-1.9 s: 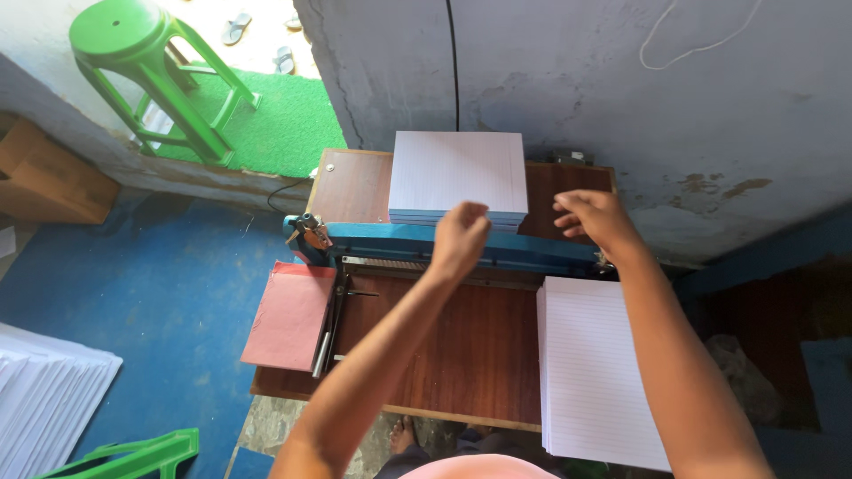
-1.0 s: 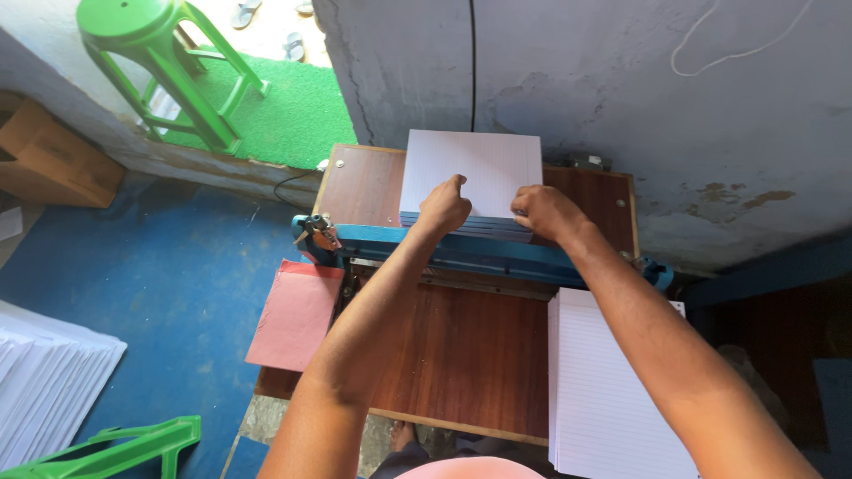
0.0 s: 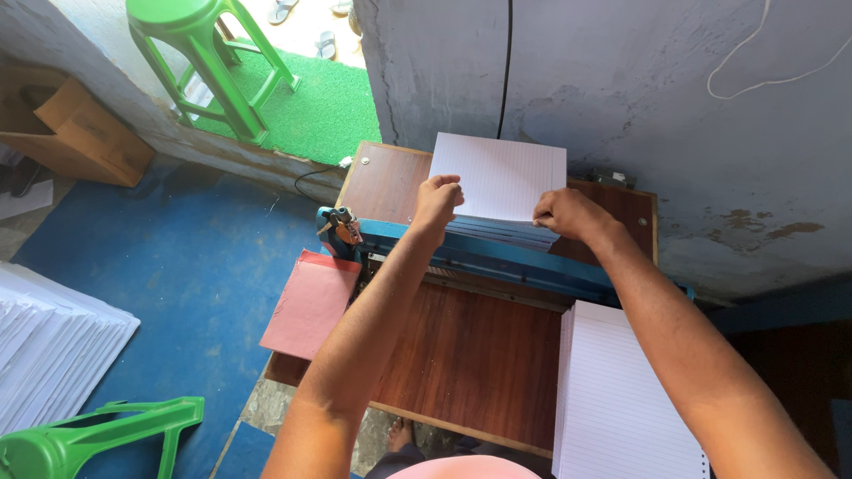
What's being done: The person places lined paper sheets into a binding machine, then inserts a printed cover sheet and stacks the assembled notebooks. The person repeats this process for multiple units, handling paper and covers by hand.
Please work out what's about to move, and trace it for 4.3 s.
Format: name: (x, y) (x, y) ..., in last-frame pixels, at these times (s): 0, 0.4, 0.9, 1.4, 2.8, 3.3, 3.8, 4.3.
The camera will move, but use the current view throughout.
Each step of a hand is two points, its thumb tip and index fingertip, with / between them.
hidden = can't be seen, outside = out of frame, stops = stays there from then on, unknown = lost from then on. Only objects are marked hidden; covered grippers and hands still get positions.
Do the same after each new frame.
bunch of lined sheets: (498, 177) (497, 175) (497, 176) (499, 171) (433, 343) (434, 320) (425, 318) (426, 318)
left hand: (458, 191)/(459, 179) (480, 196)/(476, 203) (460, 191)/(457, 193) (456, 187)/(454, 186) (393, 362)/(400, 359) (400, 332)/(408, 332) (391, 334)/(396, 335) (391, 331)/(387, 341)
right hand: (534, 223)/(531, 221) (537, 220)/(535, 216) (534, 222)/(535, 219) (584, 162)/(580, 193) (495, 384)/(501, 375) (495, 355)/(505, 345) (486, 352)/(497, 342) (470, 376)/(495, 340)

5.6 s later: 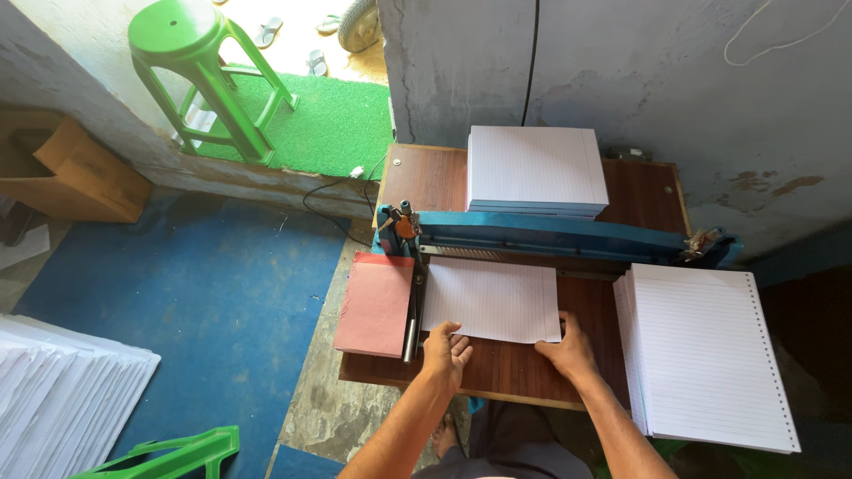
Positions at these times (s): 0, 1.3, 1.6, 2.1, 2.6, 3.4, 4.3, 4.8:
bunch of lined sheets: (490, 301) (490, 299) (493, 304) (515, 310) (559, 264) (699, 354) stops
left hand: (455, 324)/(452, 331) (449, 333)/(454, 332) (494, 358)/(484, 333) (522, 331)/(530, 315) (544, 261)/(553, 264) (664, 313)/(656, 314) (681, 311)/(625, 298) (704, 313)/(635, 296)
right hand: (536, 343)/(557, 312) (554, 328)/(559, 318) (559, 336)/(556, 336) (593, 328)/(580, 331) (607, 305)/(596, 293) (757, 381)/(748, 373) (778, 325)/(757, 328) (783, 316)/(743, 320)

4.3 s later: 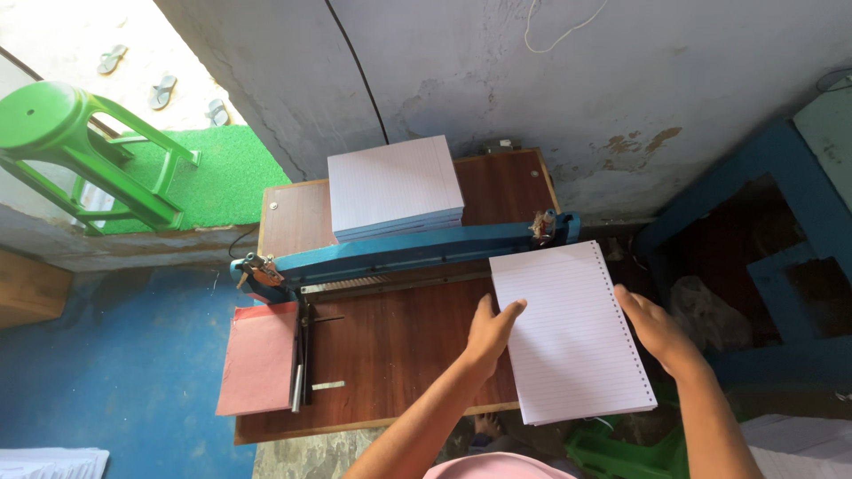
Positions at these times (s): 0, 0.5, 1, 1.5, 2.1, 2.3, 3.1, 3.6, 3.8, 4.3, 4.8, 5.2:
lined sheets with printed back cover: (394, 182) (394, 182) (394, 182) (394, 182) (392, 180) (393, 181) (393, 181) (393, 179) (393, 179) (394, 160) (393, 206) (383, 307)
left hand: (524, 301)/(489, 296) (543, 299)/(499, 292) (456, 264)/(445, 250) (365, 200)/(375, 193) (365, 214)/(371, 215) (367, 213)/(372, 215) (368, 216)/(374, 218) (368, 216)/(374, 216) (370, 218)/(374, 216) (381, 210)/(389, 209) (332, 268)/(352, 261) (329, 367)/(339, 373)
right hand: (614, 293)/(615, 294) (615, 283)/(603, 289) (588, 228)/(585, 226) (456, 167)/(459, 182) (450, 173)/(456, 191) (451, 176)/(457, 190) (443, 174)/(453, 191) (441, 173)/(448, 178) (441, 177)/(443, 184) (452, 171)/(452, 169) (474, 237)/(471, 238) (460, 337)/(453, 335)

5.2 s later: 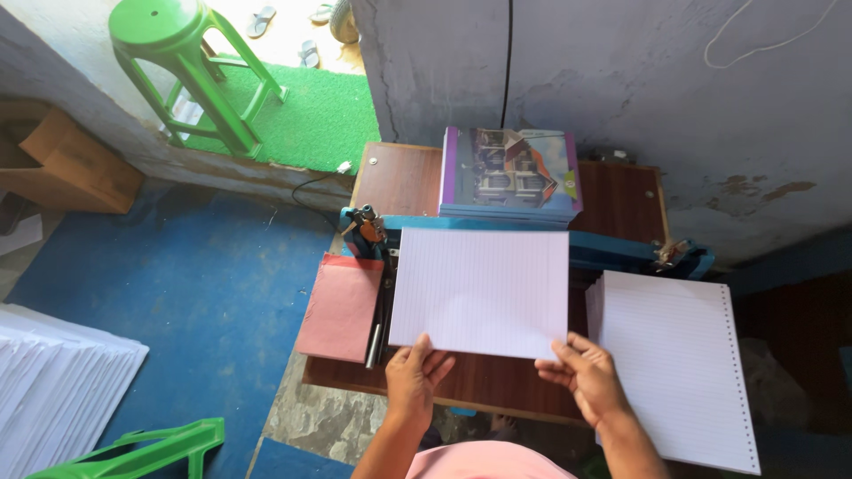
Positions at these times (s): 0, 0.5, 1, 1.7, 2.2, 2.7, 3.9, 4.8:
lined sheets with printed back cover: (481, 291) (470, 326) (469, 313) (473, 313) (463, 309) stops
left hand: (423, 337)/(431, 345) (421, 357)/(424, 368) (422, 336)/(430, 343) (424, 331)/(428, 339) (415, 330)/(421, 337) (415, 329)/(421, 335) (418, 332)/(422, 332) (417, 340)/(423, 340)
right hand: (558, 343)/(548, 338) (534, 369)/(526, 368) (529, 353)/(523, 354) (531, 357)/(528, 358) (522, 350)/(516, 352) (520, 336)/(516, 338) (503, 346)/(523, 321) (500, 351)/(526, 320)

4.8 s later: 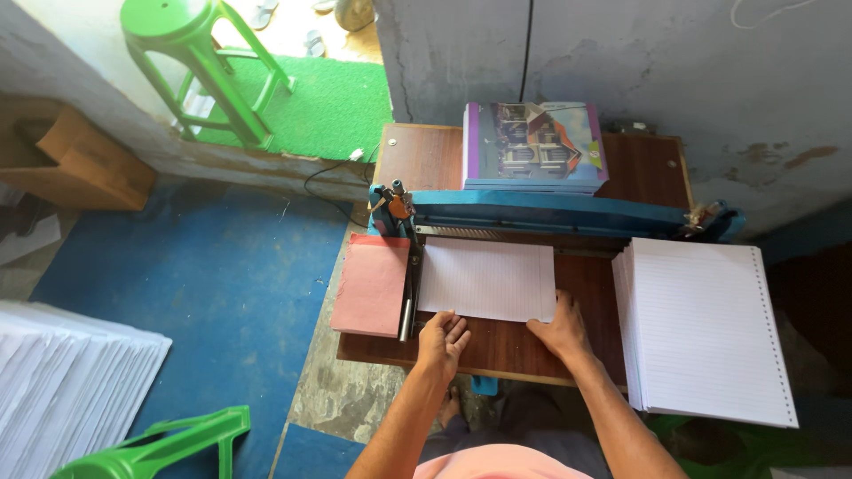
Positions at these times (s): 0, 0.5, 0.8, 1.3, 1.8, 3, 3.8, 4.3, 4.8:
lined sheets with printed back cover: (487, 279) (487, 279) (488, 279) (488, 278) (495, 288) (558, 249) (712, 328) stops
left hand: (448, 313)/(453, 314) (447, 314)/(453, 314) (447, 313)/(454, 313) (447, 313)/(452, 313) (501, 339)/(494, 313) (516, 244)/(525, 237) (659, 298)/(647, 288) (664, 300)/(648, 267) (688, 302)/(656, 272)
right hand: (530, 321)/(555, 290) (529, 321)/(557, 289) (528, 319)/(555, 288) (551, 301)/(546, 304) (555, 327)/(548, 327) (616, 289)/(605, 277) (774, 356)/(771, 346) (769, 356)/(778, 343) (777, 301)/(752, 305)

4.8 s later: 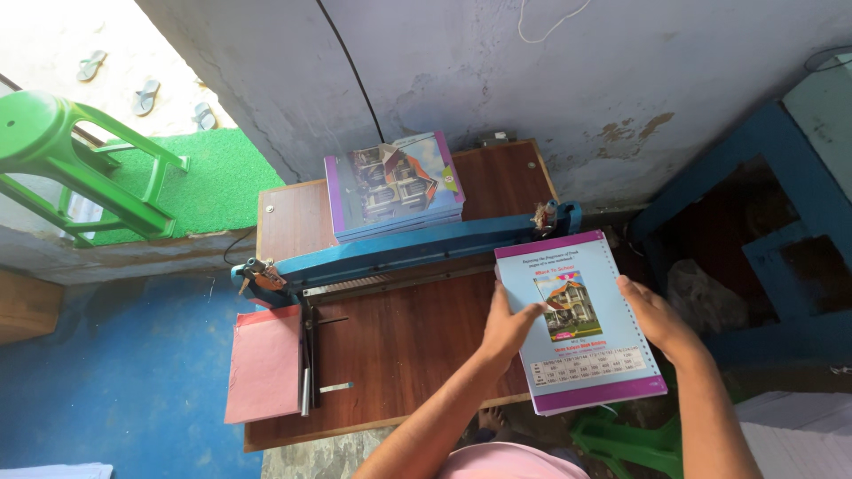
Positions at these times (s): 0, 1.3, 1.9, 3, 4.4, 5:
sheets with house-picture front cover: (393, 181) (393, 181) (389, 180) (388, 180) (367, 214) (384, 316)
left hand: (542, 306)/(518, 280) (379, 205)/(375, 196) (331, 207)/(332, 214) (337, 192)/(331, 202) (286, 231)/(286, 221) (328, 329)/(331, 326)
right hand: (622, 281)/(614, 285) (470, 193)/(479, 176) (434, 201)/(437, 179) (413, 212)/(408, 204) (392, 187)/(390, 175) (409, 304)/(407, 292)

